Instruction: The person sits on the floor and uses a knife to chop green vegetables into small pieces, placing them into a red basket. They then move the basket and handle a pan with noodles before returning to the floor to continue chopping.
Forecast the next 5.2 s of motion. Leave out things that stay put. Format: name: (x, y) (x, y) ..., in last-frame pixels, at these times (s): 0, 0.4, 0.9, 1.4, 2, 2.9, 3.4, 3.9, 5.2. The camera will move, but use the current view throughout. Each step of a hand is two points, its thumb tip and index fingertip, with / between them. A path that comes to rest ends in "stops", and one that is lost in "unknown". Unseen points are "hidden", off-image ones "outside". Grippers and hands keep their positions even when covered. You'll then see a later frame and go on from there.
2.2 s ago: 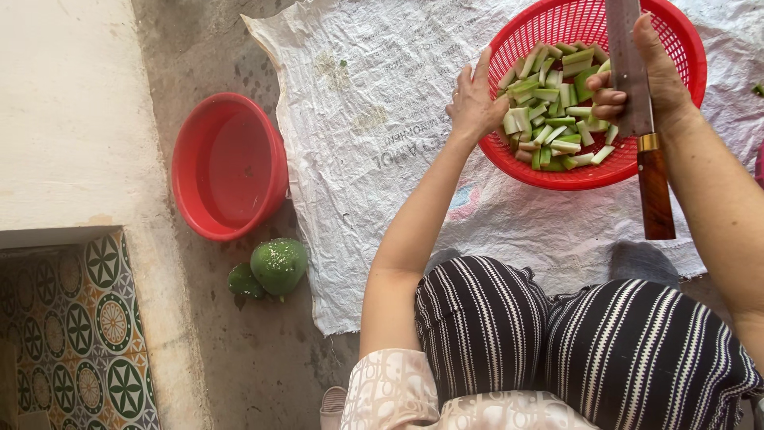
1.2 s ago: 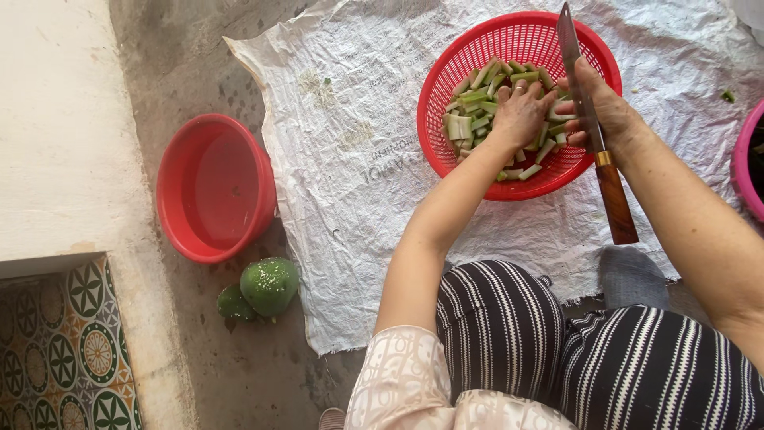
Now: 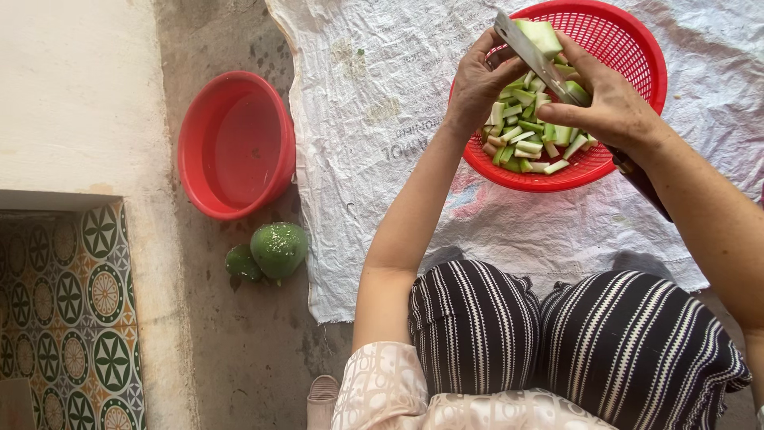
knife with wooden handle: (580, 112) (584, 108) (591, 118) (579, 127) (593, 116) (567, 131) (583, 119) (572, 149) (593, 135)
green stalk chunk: (538, 38) (555, 49) (529, 44) (518, 31) (548, 74) (530, 49) (528, 54) (517, 50) hidden
left hand: (529, 59)/(523, 27) (542, 71)/(537, 45) (522, 68)/(516, 36) (518, 61)/(499, 26) (536, 84)/(542, 54) (521, 71)/(517, 45) (525, 77)/(523, 52) (514, 73)/(507, 48) (500, 113)/(502, 84)
right hand: (541, 115)/(563, 29) (538, 107)/(566, 23) (559, 82)/(557, 45) (540, 130)/(563, 55) (551, 61)/(557, 58) (526, 112)/(554, 54) (568, 72)/(552, 58) (539, 119)/(554, 77) (583, 75)/(570, 74)

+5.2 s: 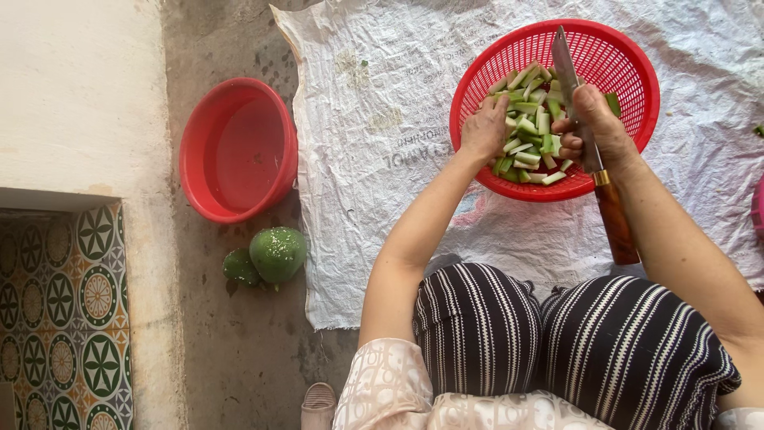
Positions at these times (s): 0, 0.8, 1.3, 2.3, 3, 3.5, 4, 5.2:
knife with wooden handle: (591, 149) (595, 124) (616, 104) (620, 103) (584, 114) (584, 137) (582, 148) (660, 135)
green stalk chunk: hidden (549, 31) outside (549, 48) (552, 51) (530, 48) (545, 57) hidden
left hand: (500, 126)/(503, 98) (547, 57)/(528, 18) (571, 27)/outside (544, 69)/(544, 34) (541, 75)/(536, 42) (534, 72)/(522, 38) (539, 79)/(534, 51) (543, 102)/(577, 81)
right hand: (583, 91)/(570, 90) (561, 117)/(573, 39) (587, 87)/(586, 22) (614, 27)/(570, 37) (547, 86)/(559, 35) (556, 110)/(554, 53) (554, 114)/(564, 57) (665, 50)/(619, 86)

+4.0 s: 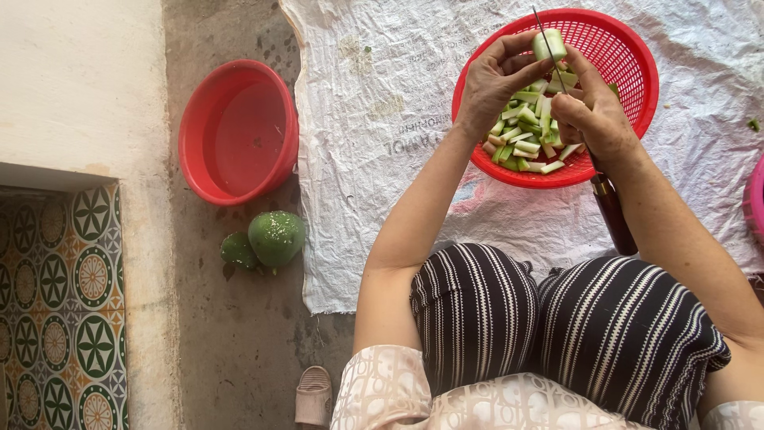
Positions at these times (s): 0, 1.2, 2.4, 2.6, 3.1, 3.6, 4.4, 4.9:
knife with wooden handle: (581, 137) (657, 128) (611, 98) (609, 98) (621, 100) (607, 126) (611, 131) (595, 114)
green stalk chunk: hidden hidden (552, 19) (549, 19) (568, 64) (537, 34) (537, 39) (562, 53)
left hand: (541, 67)/(537, 38) (542, 94)/(577, 74) (549, 49)/(538, 9) (545, 46)/(527, 15) (556, 73)/(561, 45) (535, 56)/(523, 29) (542, 60)/(528, 32) (551, 75)/(550, 52)
right hand: (555, 102)/(567, 46) (666, 42)/(619, 78) (573, 101)/(581, 28) (567, 101)/(588, 26) (594, 31)/(575, 40) (569, 110)/(587, 51) (574, 93)/(583, 48) (559, 85)/(575, 35)

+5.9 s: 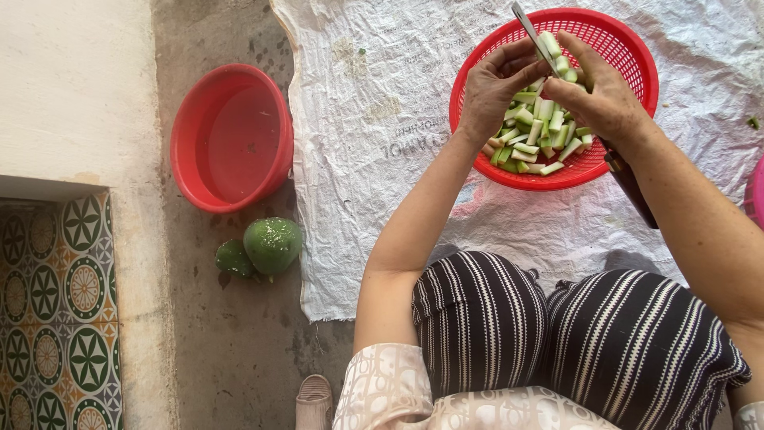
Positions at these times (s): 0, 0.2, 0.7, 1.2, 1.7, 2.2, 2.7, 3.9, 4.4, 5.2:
knife with wooden handle: (586, 117) (587, 106) (644, 124) (703, 145) (673, 141) (644, 124) (604, 112) (588, 123) (602, 146) (589, 122)
green stalk chunk: (548, 45) (560, 58) hidden hidden hidden hidden hidden hidden hidden hidden
green stalk chunk: hidden hidden hidden hidden (577, 83) (568, 52) (567, 60) (555, 70) (534, 61) (564, 67)
left hand: (540, 71)/(537, 47) (544, 78)/(551, 57) (565, 119)/(567, 86) (596, 126)/(600, 109) (583, 82)/(585, 71) (570, 70)/(562, 40) (558, 83)/(551, 60) (543, 87)/(540, 68) (535, 78)/(526, 57) (547, 91)/(548, 72)
right hand: (547, 91)/(565, 32) (549, 83)/(564, 43) (616, 47)/(598, 73) (705, 57)/(671, 77) (674, 67)/(642, 86) (609, 110)/(612, 50) (563, 101)/(574, 35) (541, 110)/(561, 48) (563, 118)/(570, 64) (546, 81)/(565, 71)

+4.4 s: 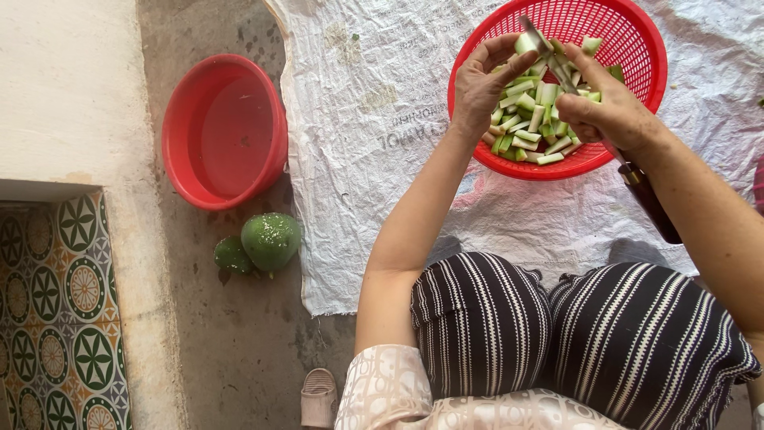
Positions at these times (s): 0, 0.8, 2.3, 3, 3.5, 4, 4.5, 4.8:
knife with wooden handle: (599, 131) (586, 106) (635, 116) (643, 128) (651, 127) (597, 124) (594, 124) (582, 111)
green stalk chunk: (528, 43) (560, 49) hidden hidden hidden hidden hidden hidden
green stalk chunk: hidden hidden hidden hidden hidden (524, 52) (535, 38) (553, 51)
left hand: (529, 61)/(520, 39) (543, 75)/(543, 54) (537, 152)/(568, 146) (568, 93)/(572, 94) (538, 97)/(553, 90) (529, 69)/(522, 39) (533, 65)/(516, 38) (540, 77)/(530, 43)
right hand: (557, 103)/(566, 46) (540, 65)/(561, 53) (605, 42)/(586, 62) (645, 60)/(613, 93) (673, 50)/(620, 81) (566, 91)/(552, 65) (553, 123)/(573, 57) (538, 105)/(562, 29)

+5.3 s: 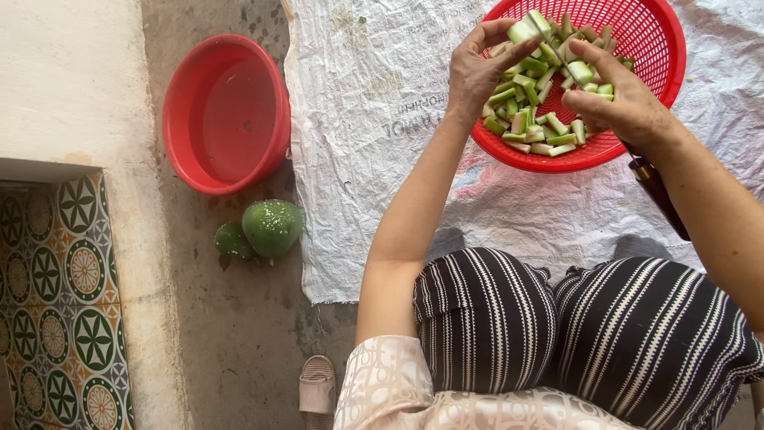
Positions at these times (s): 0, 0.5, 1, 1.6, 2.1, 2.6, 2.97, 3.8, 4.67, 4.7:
knife with wooden handle: (609, 127) (586, 102) (601, 112) (586, 105) (606, 123) (586, 134) (590, 132) (626, 114) (635, 131) (637, 131)
green stalk chunk: (529, 29) (542, 36) (536, 38) (556, 43) (536, 40) (538, 38) (541, 38) hidden hidden hidden
left hand: (529, 50)/(513, 28) (537, 59)/(525, 34) (535, 57)/(532, 30) (545, 63)/(540, 36) (537, 59)/(528, 35) (534, 59)/(528, 37) (534, 65)/(527, 33) (514, 99)/(520, 87) (554, 110)/(536, 55) (559, 110)/(539, 56)
right hand: (564, 105)/(574, 44) (540, 83)/(558, 21) (578, 57)/(563, 39) (547, 76)/(564, 33) (590, 75)/(566, 38) (549, 109)/(568, 50) (547, 114)/(567, 40) (598, 41)/(589, 61) (609, 101)/(609, 92) (611, 100)/(610, 87)

